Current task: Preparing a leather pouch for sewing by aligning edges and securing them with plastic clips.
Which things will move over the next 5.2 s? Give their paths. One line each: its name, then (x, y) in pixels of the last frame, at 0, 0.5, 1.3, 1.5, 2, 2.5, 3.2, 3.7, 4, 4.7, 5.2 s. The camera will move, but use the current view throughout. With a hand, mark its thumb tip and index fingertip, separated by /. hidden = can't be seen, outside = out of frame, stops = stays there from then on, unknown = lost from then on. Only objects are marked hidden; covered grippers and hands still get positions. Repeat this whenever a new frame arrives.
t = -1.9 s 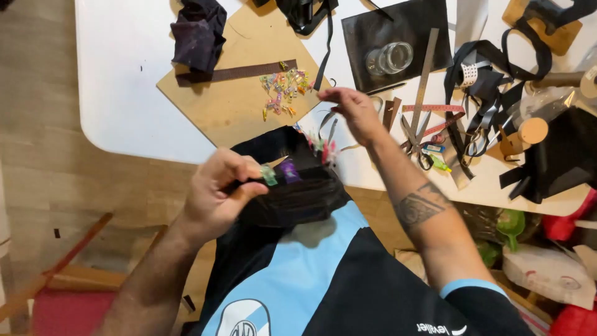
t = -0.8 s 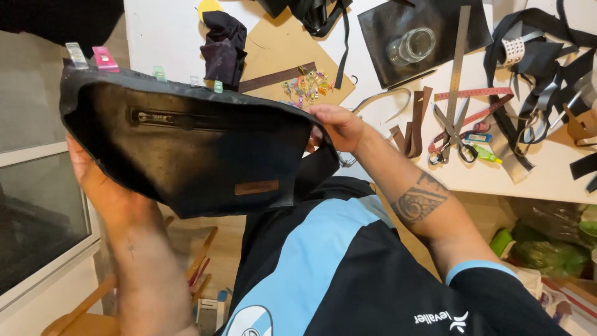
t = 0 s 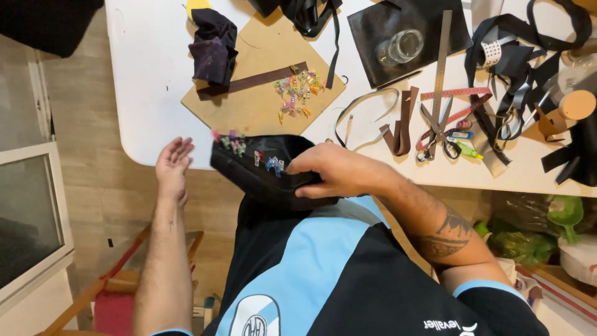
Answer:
black leather pouch: (266, 171) (298, 156) (310, 141) (305, 128) (304, 122) (329, 156) (334, 126) (345, 135) (336, 146) (323, 162) (326, 160)
purple plastic clip: hidden hidden hidden hidden (276, 45) hidden hidden (336, 99) (329, 110) (311, 134) (310, 131)
left hand: (190, 159)/(180, 139) (298, 173)/(293, 164) (331, 164)/(322, 167) (333, 171)/(332, 170) (320, 160)/(328, 166) (326, 164)/(324, 163) (330, 159)/(332, 144) (321, 164)/(323, 159) (319, 164)/(318, 161) (312, 166)/(315, 163) (311, 162)/(314, 157)
right hand: (297, 191)/(289, 177) (316, 180)/(320, 166) (348, 184)/(346, 188) (348, 188)/(347, 189) (339, 193)/(326, 171) (335, 174)/(340, 168) (336, 162)/(339, 162) (338, 160)/(343, 164) (330, 162)/(337, 164) (328, 166)/(327, 166) (336, 159)/(345, 158)

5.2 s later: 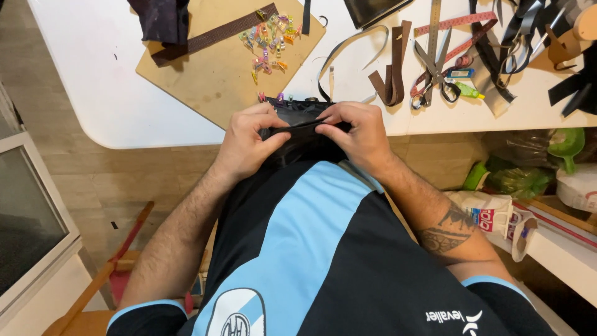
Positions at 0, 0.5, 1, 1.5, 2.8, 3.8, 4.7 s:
black leather pouch: (302, 129) (299, 131) (307, 124) (315, 117) (307, 118) (291, 120) (308, 107)
purple plastic clip: (281, 97) (276, 96) (278, 92) (278, 85) (274, 84) (258, 83) hidden
clear plastic clip: hidden hidden hidden hidden (312, 123) (287, 112) hidden
left hand: (285, 133)/(288, 128) (282, 137)/(284, 129) (300, 131)/(302, 125) (301, 132)/(299, 131) (302, 129)/(299, 129) (275, 129)/(273, 125) (262, 134)/(243, 100)
right hand: (315, 127)/(325, 125) (309, 124)/(312, 118) (312, 123)/(313, 120) (294, 72)/(296, 61) (315, 125)/(305, 108) (287, 110)/(285, 108) (318, 82)/(318, 68)

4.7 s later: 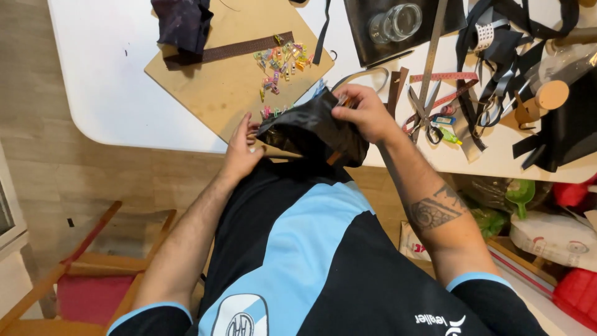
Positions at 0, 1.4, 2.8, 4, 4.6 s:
black leather pouch: (312, 131) (337, 127) (343, 124) (350, 130) (367, 136)
purple plastic clip: hidden hidden hidden (304, 95) (375, 115)
left hand: (262, 149)/(249, 115) (293, 120)/(288, 106) (289, 116)/(293, 115) (304, 124)/(309, 118) (361, 145)/(359, 146)
right hand: (328, 111)/(329, 98) (378, 141)/(393, 133) (391, 137)/(394, 134) (391, 146)/(395, 142) (392, 129)/(391, 111)

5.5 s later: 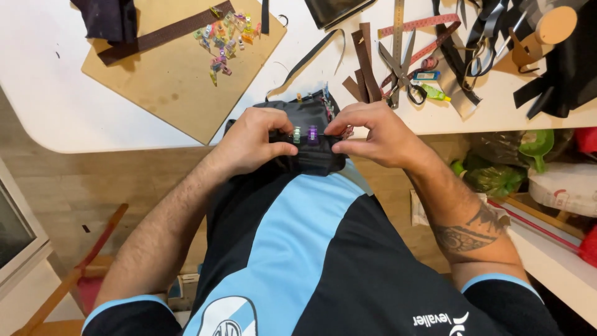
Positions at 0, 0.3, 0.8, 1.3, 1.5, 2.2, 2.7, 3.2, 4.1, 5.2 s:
black leather pouch: (303, 135) (297, 136) (294, 138) (292, 141) (291, 139) (259, 112) (244, 110) (264, 105) (259, 129) (285, 155)
purple plastic clip: (312, 135) (313, 135) (313, 130) (290, 108) (281, 100) (253, 74) (191, 67) (211, 66) (264, 63) (255, 96)
green plastic clip: (297, 135) (298, 135) (299, 132) (300, 133) (298, 136) (243, 83) hidden hidden hidden hidden
orange plastic clip: (299, 97) (284, 95) (284, 101) (281, 101) (281, 99) hidden hidden hidden hidden hidden
clear plastic clip: hidden (296, 93) (295, 99) (292, 99) (292, 96) hidden hidden hidden (273, 136) (286, 149)
left hand: (297, 151)/(291, 136) (297, 151)/(291, 139) (298, 146)/(293, 137) (297, 146)/(293, 139) (300, 149)/(291, 141) (244, 101)/(239, 95) (196, 88)/(195, 32) (154, 149)/(129, 55) (141, 136)/(116, 77) (262, 161)/(257, 153)
right hand: (329, 147)/(326, 133) (327, 143)/(325, 132) (312, 128)/(310, 121) (304, 132)/(306, 123) (294, 137)/(297, 132) (329, 106)/(333, 88) (311, 96)/(306, 87) (377, 115)/(378, 85) (268, 128)/(261, 119) (284, 145)/(282, 136)

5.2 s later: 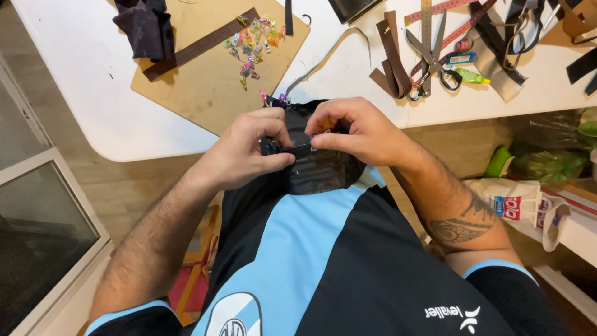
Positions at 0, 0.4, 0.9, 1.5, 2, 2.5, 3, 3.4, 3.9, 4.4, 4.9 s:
black leather pouch: (312, 151) (319, 153) (319, 151) (316, 152) (301, 145) (297, 131) (325, 73) (337, 79) (315, 97) stops
purple plastic clip: (282, 98) (284, 101) (283, 100) (277, 105) (289, 99) (302, 89) hidden hidden hidden hidden hidden
orange plastic clip: hidden hidden (326, 135) (306, 136) (291, 138) (324, 69) (351, 12) hidden hidden hidden hidden
clear plastic clip: (313, 146) (316, 144) (311, 142) (314, 145) (273, 144) (308, 66) (336, 1) hidden hidden hidden hidden
left hand: (291, 158)/(287, 152) (297, 150)/(298, 146) (297, 150)/(297, 146) (300, 153)/(303, 150) (277, 158)/(279, 132) (283, 125)/(285, 111) (288, 108)/(274, 100) (262, 82)/(255, 92) (267, 55)/(257, 47) (253, 98)/(250, 85) (258, 101)/(253, 85)
right hand: (312, 142)/(310, 134) (311, 136)/(308, 132) (330, 125)/(319, 120) (323, 133)/(315, 133) (321, 147)/(319, 127) (314, 131)/(313, 116) (366, 56)/(361, 55) (397, 72)/(393, 69) (371, 119)/(364, 118) (378, 89)/(374, 83) (382, 87)/(384, 100)

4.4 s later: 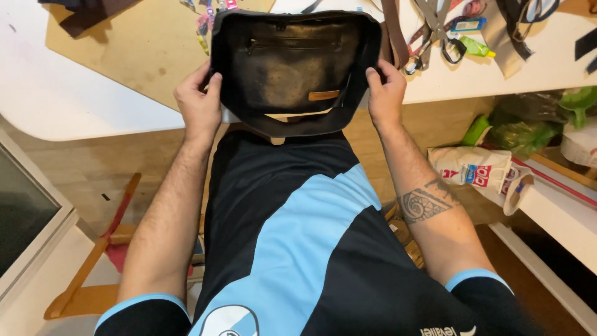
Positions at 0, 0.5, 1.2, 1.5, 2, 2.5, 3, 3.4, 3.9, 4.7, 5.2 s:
black leather pouch: (294, 73) (297, 72) (291, 75) (262, 83) (141, 150) (170, 117) (185, 107) (179, 100) (184, 98) (169, 98) (188, 168)
purple plastic clip: hidden hidden hidden hidden hidden (138, 44) (146, 36) (152, 23) (162, 27) (150, 28) (133, 119)
orange plastic clip: hidden hidden hidden (336, 65) (136, 142) (139, 148) hidden hidden hidden hidden hidden
clear plastic clip: hidden hidden hidden hidden hidden hidden hidden hidden hidden (185, 148) (161, 161)
left hand: (217, 75)/(212, 58) (223, 80)/(216, 59) (221, 93)/(218, 82) (214, 107)/(206, 90) (116, 152)/(110, 109) (138, 150)/(129, 135) (181, 162)/(167, 134) (199, 152)/(177, 153) (190, 152)/(171, 160) (207, 144)/(178, 142) (165, 185)/(145, 165)
right hand: (370, 69)/(366, 60) (376, 66)/(377, 82) (363, 69)/(363, 66) (324, 76)/(339, 60) (145, 158)/(145, 129) (182, 159)/(192, 135) (206, 146)/(207, 133) (214, 159)/(216, 138) outside (183, 154)/(180, 132) (210, 165)/(209, 152)

